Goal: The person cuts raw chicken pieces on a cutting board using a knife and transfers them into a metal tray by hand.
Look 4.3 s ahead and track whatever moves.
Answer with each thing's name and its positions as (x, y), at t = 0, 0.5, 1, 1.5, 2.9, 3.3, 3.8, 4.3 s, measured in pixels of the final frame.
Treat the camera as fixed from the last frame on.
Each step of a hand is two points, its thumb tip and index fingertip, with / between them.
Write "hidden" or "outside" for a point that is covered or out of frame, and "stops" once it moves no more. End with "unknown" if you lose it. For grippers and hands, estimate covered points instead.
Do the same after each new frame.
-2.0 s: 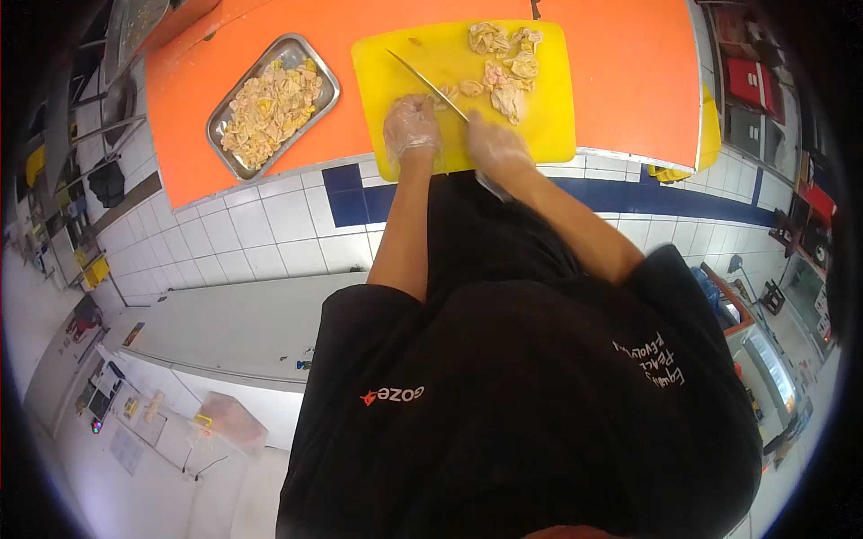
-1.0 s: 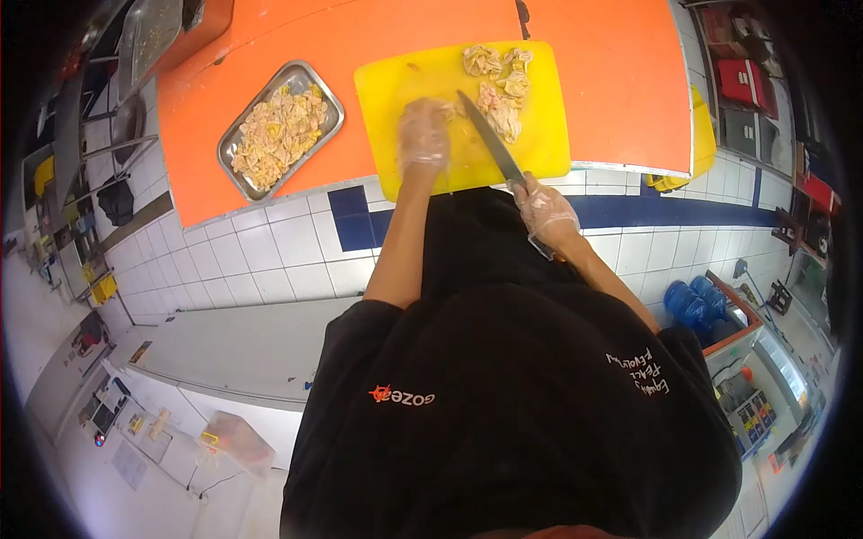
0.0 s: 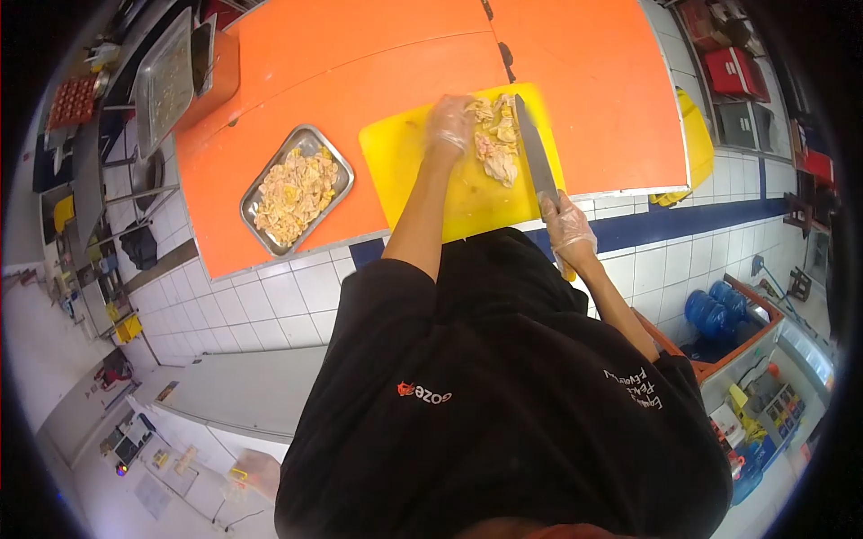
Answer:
large knife with yellow handle: (545, 186) (508, 185) (492, 177) (429, 181) (490, 180) (478, 198) (484, 194) (485, 194)
raw chicken piece: (476, 110) (429, 159) (433, 171) (435, 169) (423, 184) (434, 180) (444, 167) (443, 174)
left hand: (472, 114)/(469, 100) (431, 170)/(427, 178) (414, 197)/(409, 184) (426, 195)/(425, 191) (418, 179)/(417, 177) (425, 181)/(419, 181) (447, 179)/(444, 178) (446, 177)/(445, 179)
right hand: (544, 198)/(555, 198) (517, 206)/(527, 201) (506, 204)/(515, 201) (457, 204)/(458, 193) (498, 199)/(510, 194) (492, 217)/(503, 214) (504, 216)/(509, 211) (499, 214)/(504, 209)

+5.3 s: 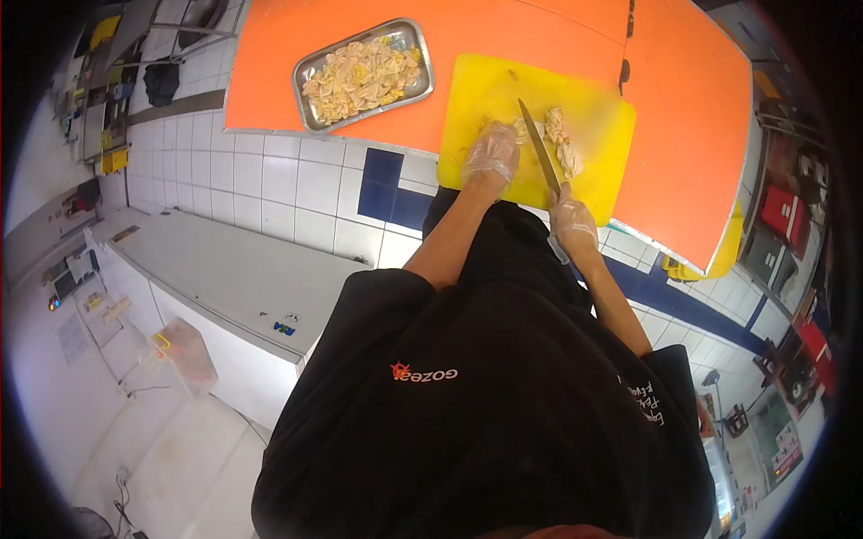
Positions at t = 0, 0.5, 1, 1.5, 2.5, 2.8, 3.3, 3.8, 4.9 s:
large knife with yellow handle: (550, 174) (555, 177) (527, 175) (512, 151) (524, 145) (538, 166) (557, 176) (526, 132) hidden
raw chicken piece: (510, 129) (509, 134) (503, 130) (498, 132) (473, 129) (510, 129) (465, 102) (301, 110) hidden
left hand: (512, 143)/(508, 136) (511, 134)/(503, 128) (491, 136)/(487, 130) (492, 138)/(485, 136) (479, 134)/(479, 127) (515, 134)/(513, 113) (472, 105)/(473, 102) (319, 120)/(296, 95) (212, 309)/(216, 309)
right hand: (551, 190)/(563, 191) (554, 194)/(562, 196) (539, 205)/(543, 201) (522, 186)/(527, 173) (530, 171)/(537, 169) (542, 187)/(551, 189) (554, 202)/(557, 195) (542, 156)/(550, 141) (166, 205)/(166, 197)

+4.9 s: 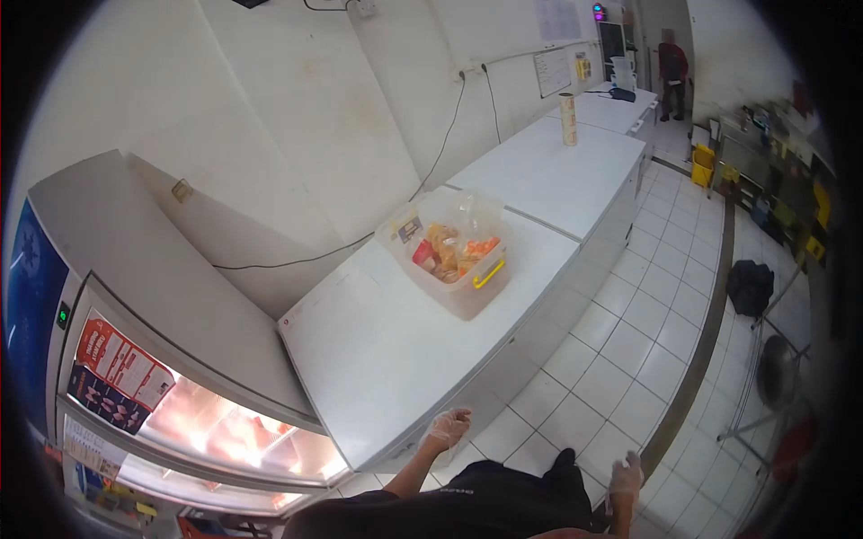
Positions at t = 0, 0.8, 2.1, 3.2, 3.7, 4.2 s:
left hand: (469, 421)/(470, 411) (544, 219)/(535, 219) (523, 219)/(515, 229) (582, 401)/(580, 415) outside outside
right hand: (620, 462)/(631, 453) (472, 91)/(466, 84) (361, 20)/(362, 20) (553, 289)/(555, 286) (493, 395)/(491, 389) outside

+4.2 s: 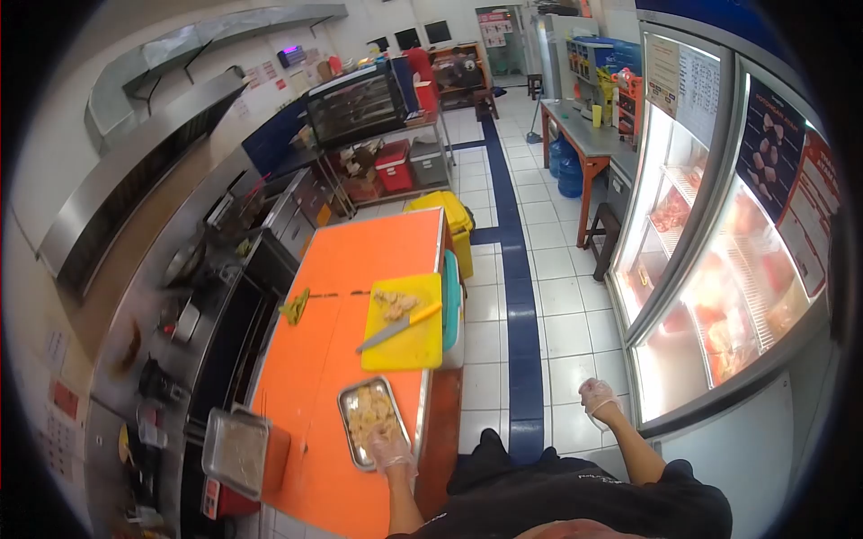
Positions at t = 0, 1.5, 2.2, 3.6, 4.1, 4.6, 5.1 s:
large knife with yellow handle: (401, 325) (401, 325) (401, 325) (396, 325) (423, 283) (429, 301) (420, 299)
metal tray of chopped chicken: (374, 422) hidden hidden (377, 397) stops
raw chicken strip: hidden hidden hidden (388, 309) (392, 314) (403, 329) (400, 322)
left hand: (394, 431)/(380, 425) (472, 255)/(463, 260) (428, 245)/(423, 249) (395, 348)/(387, 353) (392, 317)/(387, 322) (403, 334)/(401, 340) (402, 334)/(398, 341)
right hand: (583, 393)/(583, 395) (608, 341)/(608, 341) (563, 297)/(565, 301) (413, 310)/(410, 309) (431, 275)/(436, 277) (442, 286)/(443, 287) (432, 290)/(437, 288)

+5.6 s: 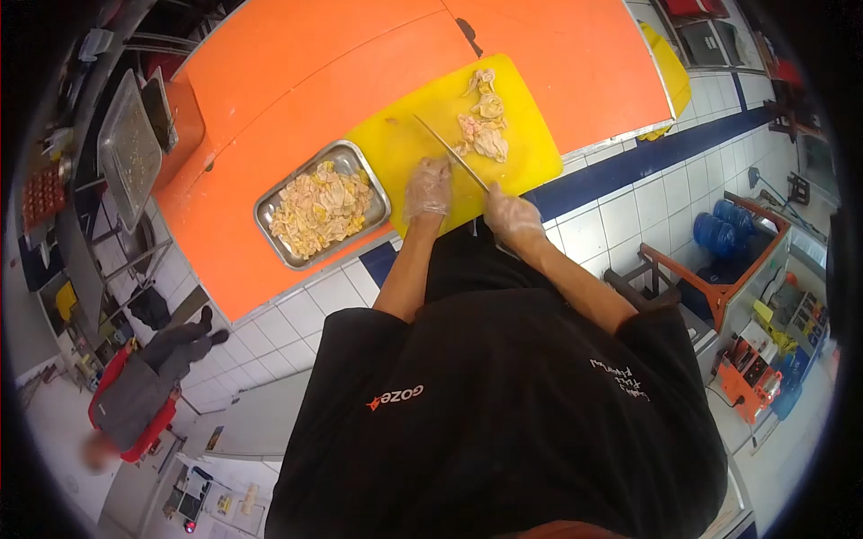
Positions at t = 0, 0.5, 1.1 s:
large knife with yellow handle: (468, 170) (489, 189) (474, 173)
right hand: (490, 203)/(498, 198) (506, 216)/(513, 212) (495, 201)/(500, 196)

